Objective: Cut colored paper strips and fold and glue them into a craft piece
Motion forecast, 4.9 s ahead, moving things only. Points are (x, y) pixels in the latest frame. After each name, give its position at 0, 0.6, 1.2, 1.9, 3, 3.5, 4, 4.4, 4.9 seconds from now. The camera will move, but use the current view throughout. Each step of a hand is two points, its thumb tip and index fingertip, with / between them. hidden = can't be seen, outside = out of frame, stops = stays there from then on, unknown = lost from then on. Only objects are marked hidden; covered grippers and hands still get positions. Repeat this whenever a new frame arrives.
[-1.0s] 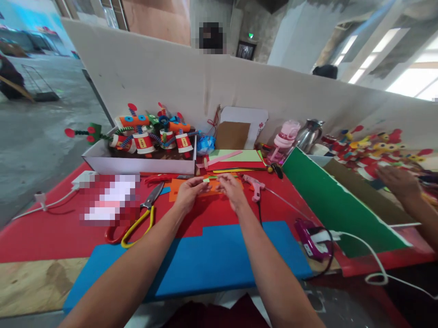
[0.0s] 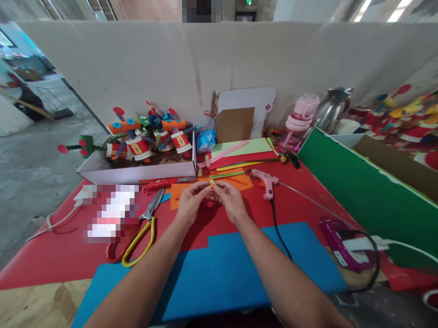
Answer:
small folded green and orange paper spring: (211, 183) (211, 185) (210, 186) (211, 188) (214, 190) (215, 191) (216, 190) (214, 187) (214, 186)
left hand: (212, 187)/(210, 184) (206, 181)/(204, 186) (210, 187)/(206, 190) (212, 189)/(206, 193) (210, 189)/(211, 187) (211, 191)/(217, 189) (213, 191)/(219, 189) (215, 187)/(215, 189) (215, 188)/(214, 188)

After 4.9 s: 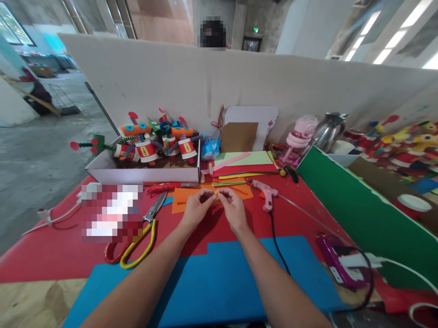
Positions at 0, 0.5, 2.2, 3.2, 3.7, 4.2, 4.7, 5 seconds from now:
scissors with red and yellow handles: (140, 229) (140, 229) (130, 240) (197, 226) (199, 226) (197, 225) (197, 226) (195, 229)
small folded green and orange paper spring: (216, 193) (216, 196) (226, 193) (223, 192) stops
left hand: (217, 196)/(216, 195) (215, 196)/(214, 198) (132, 255)/(128, 231) (193, 236)/(196, 218) (194, 235)/(199, 215) (194, 235)/(197, 217) (193, 239)/(197, 220) (189, 241)/(193, 221)
right hand: (218, 193)/(218, 192) (218, 192)/(217, 194) (225, 190)/(228, 188) (224, 192)/(226, 188) stops

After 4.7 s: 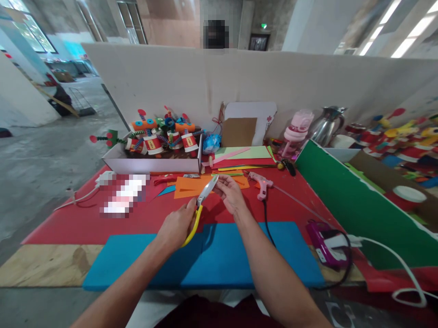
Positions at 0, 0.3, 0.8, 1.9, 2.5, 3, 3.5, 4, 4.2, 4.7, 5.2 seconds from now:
scissors with red and yellow handles: (196, 209) (194, 211) (136, 233) (146, 213) stops
small folded green and orange paper spring: (217, 179) (218, 180) (224, 185) (225, 183) (220, 187) (202, 178) (211, 181) (212, 180) (215, 179) (216, 181) (224, 175)
left hand: (191, 218)/(196, 203) (188, 219)/(192, 204) (137, 234)/(138, 226) (219, 186)/(224, 174) (216, 188)/(223, 185) (205, 179)/(208, 175) (212, 182)/(215, 178) (213, 183)/(217, 176) (212, 180)/(213, 178) (218, 184)/(221, 199) (212, 178)/(214, 177)
right hand: (216, 181)/(219, 177) (216, 180)/(219, 176) (233, 175)/(224, 176) (237, 172)/(225, 172) (226, 172)/(215, 172) (222, 179)/(224, 167) (211, 178)/(210, 180) (213, 178)/(215, 174) (219, 175)/(221, 173) (214, 179)/(213, 175) (229, 170)/(230, 169)

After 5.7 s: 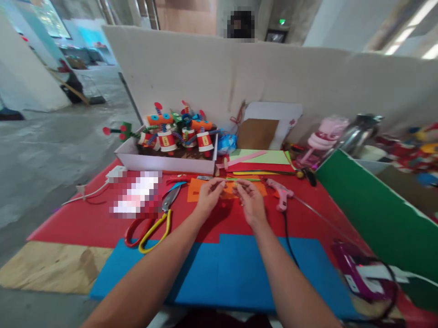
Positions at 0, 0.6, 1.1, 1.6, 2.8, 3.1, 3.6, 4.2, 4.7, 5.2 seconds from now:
left hand: (228, 182)/(229, 182) (233, 189)/(231, 184) stops
right hand: (238, 186)/(239, 181) (240, 185)/(237, 183) (236, 190)/(238, 181) (231, 192)/(232, 189) (239, 186)/(238, 189) (240, 187)/(240, 190) (235, 189)/(234, 183) (234, 192)/(234, 184) (238, 186)/(235, 183) (234, 190)/(234, 183)

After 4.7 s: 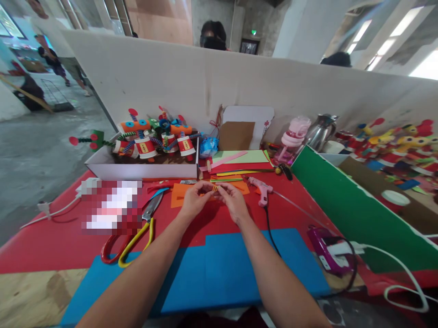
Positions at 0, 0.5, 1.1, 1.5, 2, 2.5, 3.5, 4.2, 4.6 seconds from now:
small folded green and orange paper spring: (216, 189) (215, 187) (213, 187) (214, 188) (215, 190) (214, 187) (219, 195) (221, 203) (225, 196)
left hand: (214, 191)/(214, 188) (214, 189)/(212, 184) (213, 188)/(212, 184) (213, 187)/(211, 185) (215, 191)/(214, 184) (216, 189)/(213, 186) (216, 192)/(220, 188) (219, 202)/(228, 205) (210, 171)/(216, 174)
right hand: (219, 186)/(216, 183) (216, 190)/(215, 183) (215, 189)/(215, 183) (216, 189)/(214, 184) (217, 187)/(215, 185) (218, 187)/(216, 183) (231, 182)/(218, 184) (232, 180)/(217, 184) (237, 180)/(225, 185)

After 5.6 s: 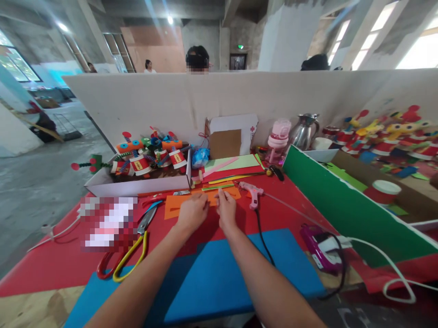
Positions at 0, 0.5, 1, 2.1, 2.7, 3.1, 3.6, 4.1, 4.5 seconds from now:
small folded green and orange paper spring: hidden hidden hidden hidden hidden hidden (215, 197) (218, 197) (235, 184)
light green paper strip: (218, 187) (219, 181) (225, 189) (228, 189) (217, 169) (237, 175) (258, 181) stops
orange paper strip: (224, 192) (223, 192) hidden (225, 186) (221, 167) (238, 171) (257, 176) stops
left hand: (205, 201)/(207, 204) (203, 190)/(204, 195) (206, 199)/(203, 208) (221, 197)/(219, 200) (219, 180)/(216, 183) (247, 176)/(246, 177) (203, 181)/(203, 184) (190, 204)/(193, 206) (189, 205)/(192, 207)
right hand: (220, 187)/(216, 197) (208, 193)/(207, 203) unknown

